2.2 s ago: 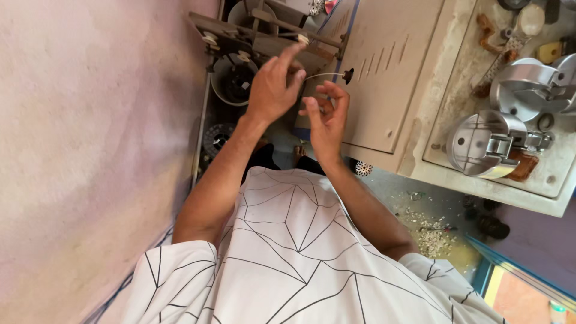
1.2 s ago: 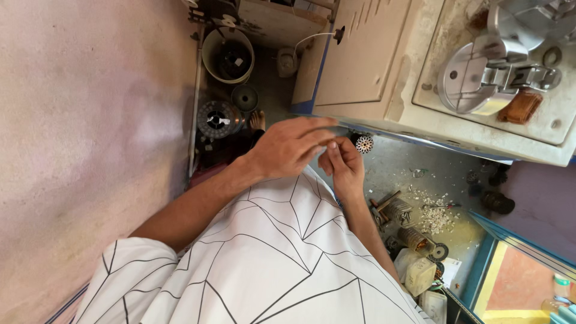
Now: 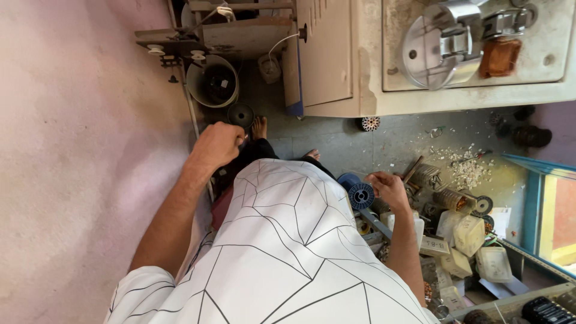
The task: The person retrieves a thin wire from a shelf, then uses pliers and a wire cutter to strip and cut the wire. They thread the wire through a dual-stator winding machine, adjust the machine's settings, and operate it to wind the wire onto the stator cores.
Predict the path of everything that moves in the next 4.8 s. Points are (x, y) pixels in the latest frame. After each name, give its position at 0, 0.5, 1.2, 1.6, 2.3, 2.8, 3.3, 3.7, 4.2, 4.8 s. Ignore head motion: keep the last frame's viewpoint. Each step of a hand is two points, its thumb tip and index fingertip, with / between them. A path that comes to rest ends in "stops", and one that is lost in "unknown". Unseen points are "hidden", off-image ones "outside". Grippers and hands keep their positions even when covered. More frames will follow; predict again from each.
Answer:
thin white wire: (274, 47) (274, 47) (274, 47) (277, 49) (260, 43) stops
left hand: (239, 141)/(243, 139) (245, 129)/(256, 104) (285, 81)/(287, 76) (278, 75)/(276, 69) (277, 109)/(280, 112) (280, 125)/(284, 122) (288, 116)/(288, 113) (293, 120)/(295, 117) stops
right hand: (370, 177)/(367, 179) (337, 167)/(336, 165) (279, 153)/(280, 153) (282, 162)/(282, 161) (290, 135)/(290, 135) (286, 129)/(288, 128) (305, 128)/(308, 128) (297, 121)/(298, 120) (294, 122)/(295, 121) (300, 120)/(302, 119)

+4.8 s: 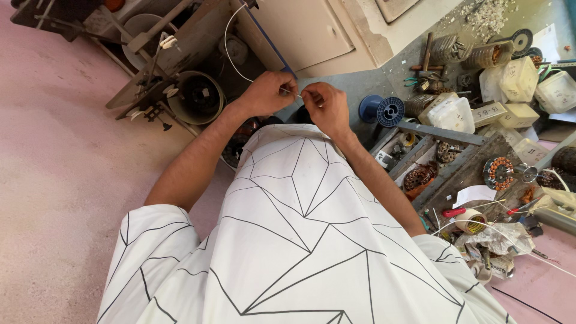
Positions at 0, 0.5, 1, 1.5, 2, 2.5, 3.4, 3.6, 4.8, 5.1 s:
thin white wire: (229, 57) (228, 57) (227, 61) (237, 59) (227, 63) (230, 62) (228, 62) (232, 55) outside outside
left hand: (294, 97)/(293, 93) (291, 100)/(291, 95) (289, 96)/(287, 93) (289, 94)/(292, 80) (291, 97)/(297, 91) (295, 97)/(296, 94) (296, 102)/(298, 97) (301, 87)/(302, 84) (296, 79)/(281, 78) (307, 90)/(294, 91)
right hand: (304, 93)/(306, 91) (301, 97)/(300, 94) (295, 100)/(296, 99) (297, 99)/(292, 88) (303, 97)/(304, 99) (305, 96)/(306, 95) (307, 93)/(308, 90) (312, 103)/(311, 100) outside outside

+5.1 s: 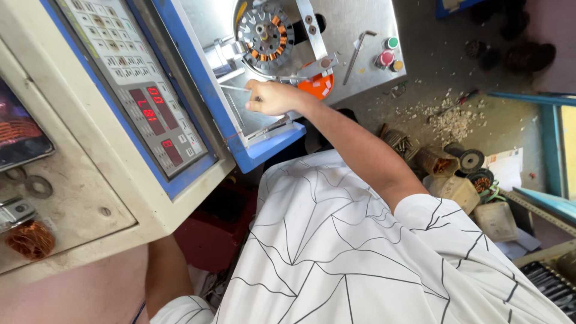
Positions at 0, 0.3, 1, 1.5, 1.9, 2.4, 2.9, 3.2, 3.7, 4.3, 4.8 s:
thin white wire: (236, 88) (280, 74) (403, 44) outside outside outside (406, 7) (418, 3) outside outside outside
left hand: (164, 185)/(154, 183) (213, 187)/(205, 189) (328, 63)/(312, 61) (312, 47)/(301, 66) (304, 40)/(304, 36) (365, 29)/(366, 25) (381, 38)/(375, 38) (377, 37)/(371, 40) outside/(337, 27) outside/(322, 9) outside/(299, 21)
right hand: (247, 105)/(248, 102) (320, 80)/(321, 84) outside outside outside outside outside outside outside outside outside

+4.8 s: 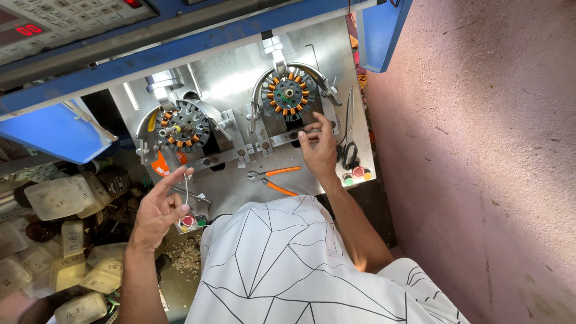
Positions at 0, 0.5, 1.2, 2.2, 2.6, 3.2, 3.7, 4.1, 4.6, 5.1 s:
thin white wire: (186, 193) (171, 218) (148, 249) (96, 302) (113, 286) (113, 285) (120, 264) (138, 259) hidden hidden
left hand: (190, 210)/(183, 170) (172, 179)/(172, 173) (155, 223)/(150, 214) (97, 300)/(93, 296) (119, 286)/(111, 274) (117, 277)/(114, 264) (129, 263)/(131, 257) (142, 259)/(141, 262) (105, 260)/(109, 262) (81, 265)/(85, 264)
right hand: (301, 133)/(315, 115) (271, 141)/(274, 122) (157, 242)/(129, 238) (107, 302)/(97, 305) (118, 288)/(111, 290) (127, 286)/(118, 291) (126, 266)/(116, 268) (147, 264)/(139, 262) (151, 225)/(144, 226) (118, 208)/(101, 205)

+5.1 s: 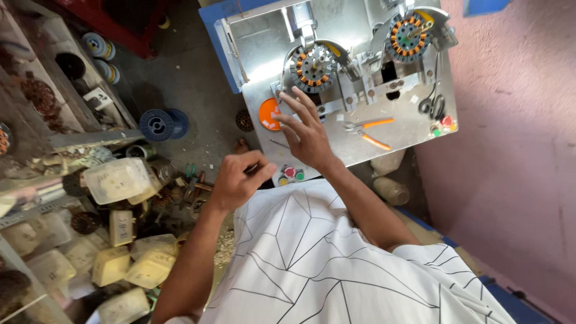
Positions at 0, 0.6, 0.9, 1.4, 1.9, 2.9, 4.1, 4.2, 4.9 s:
thin white wire: hidden (254, 169) (279, 163) (372, 178) (350, 151) (369, 149) (345, 146) (345, 146) (304, 161)
left hand: (272, 166)/(267, 170) (263, 116)/(264, 126) (273, 114)/(273, 127) (247, 107)/(252, 120) (295, 84)/(295, 78) (301, 49)/(293, 40) (296, 48)/(285, 38) stops
right hand: (282, 126)/(277, 117) (270, 161)/(267, 152) (289, 167)/(288, 154) (565, 193)/(555, 195) (313, 84)/(313, 88) (302, 66)/(303, 72) (296, 58)/(300, 62) stops

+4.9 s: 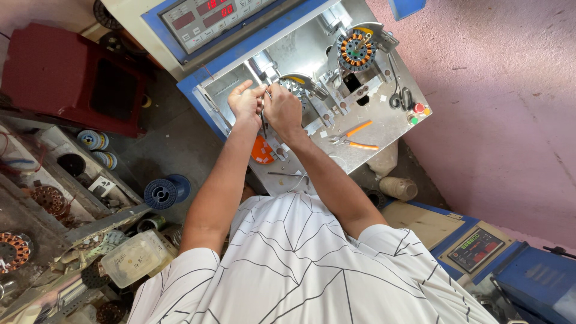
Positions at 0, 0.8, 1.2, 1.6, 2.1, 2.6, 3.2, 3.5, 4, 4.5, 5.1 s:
thin white wire: (301, 180) (301, 180) (300, 180) (300, 180) (335, 156) (300, 176) (294, 178) (328, 148) (329, 148) (298, 139) (299, 154)
left hand: (262, 86)/(252, 80) (262, 87)/(250, 81) (263, 86)/(252, 81) (262, 86)/(252, 81) (261, 84)/(254, 79) (253, 92)/(249, 86) (255, 94)/(249, 89) (251, 90)/(231, 76) (249, 84)/(225, 69) (236, 57)/(224, 57) (226, 68)/(212, 66)
right hand: (265, 92)/(270, 93) (265, 92)/(268, 94) (267, 94)/(268, 92) (266, 90)/(267, 93) (265, 88)/(266, 79) (251, 70)/(250, 59) (240, 48)/(250, 46) (249, 70)/(255, 64) (263, 85)/(267, 74) (304, 139)/(308, 131) (384, 120)/(384, 117)

